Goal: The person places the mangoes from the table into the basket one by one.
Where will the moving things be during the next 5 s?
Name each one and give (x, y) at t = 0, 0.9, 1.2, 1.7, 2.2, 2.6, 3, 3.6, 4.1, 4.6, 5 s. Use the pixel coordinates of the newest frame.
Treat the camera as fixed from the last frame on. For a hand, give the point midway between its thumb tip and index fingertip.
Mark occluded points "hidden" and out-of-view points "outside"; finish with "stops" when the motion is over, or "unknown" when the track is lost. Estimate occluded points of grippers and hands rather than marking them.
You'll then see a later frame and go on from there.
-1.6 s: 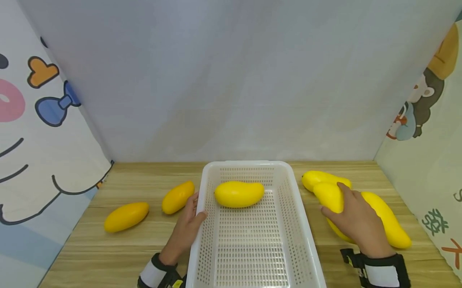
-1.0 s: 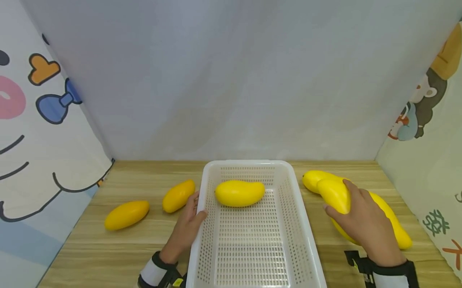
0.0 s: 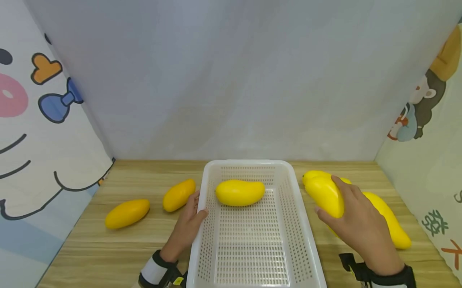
large yellow mango: (333, 206) (311, 208) (302, 209) (295, 206) (286, 204) (277, 201) (268, 200) (257, 202) (247, 205) (241, 209) (239, 213)
right hand: (316, 190) (296, 194) (288, 196) (281, 194) (272, 192) (264, 190) (254, 191) (242, 194) (235, 197) (228, 203) (224, 208)

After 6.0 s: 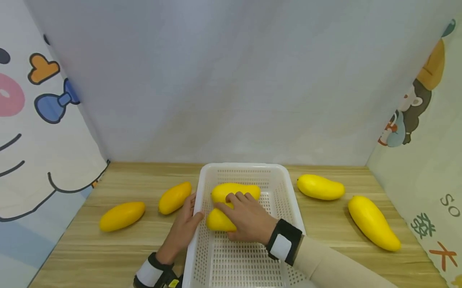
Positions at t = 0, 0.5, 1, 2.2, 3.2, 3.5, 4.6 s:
right hand: (219, 215) (220, 216) (220, 219) (219, 219) (218, 219) (215, 217) (220, 201)

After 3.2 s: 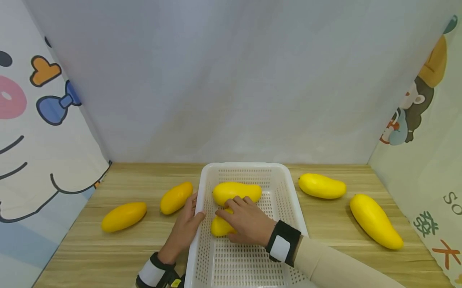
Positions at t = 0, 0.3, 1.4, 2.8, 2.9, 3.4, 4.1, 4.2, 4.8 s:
right hand: (220, 219) (217, 217) (221, 201) unknown

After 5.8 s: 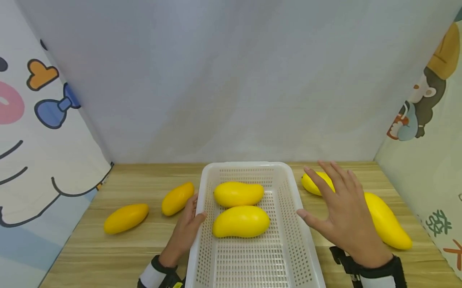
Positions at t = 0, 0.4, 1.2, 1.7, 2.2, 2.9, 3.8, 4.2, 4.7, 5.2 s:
right hand: (296, 187) (302, 183) (324, 178) (334, 177) (343, 180) (351, 186) (356, 196) stops

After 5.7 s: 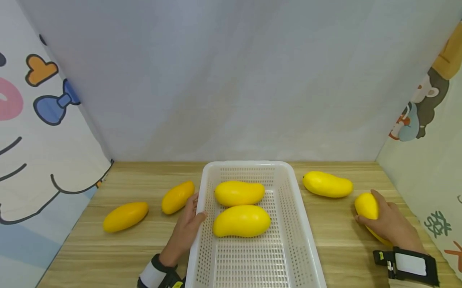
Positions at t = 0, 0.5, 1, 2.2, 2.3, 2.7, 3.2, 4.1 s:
large yellow mango: (380, 219) (382, 216) (383, 212) (383, 207) (384, 207) (383, 206) (381, 205) (369, 206)
right hand: (354, 198) (357, 196) (360, 194) (360, 189) (360, 188) (359, 187) (356, 186) (344, 188)

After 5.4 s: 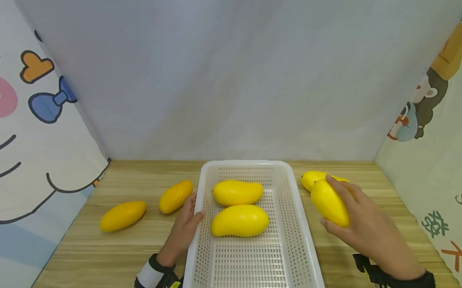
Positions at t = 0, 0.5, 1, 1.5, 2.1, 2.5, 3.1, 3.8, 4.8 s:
large yellow mango: (339, 211) (334, 214) (327, 216) (322, 219) (315, 222) (309, 224) (299, 228) (287, 230) (253, 233)
right hand: (316, 196) (311, 199) (304, 202) (300, 205) (292, 209) (286, 212) (278, 216) (265, 220) (233, 227)

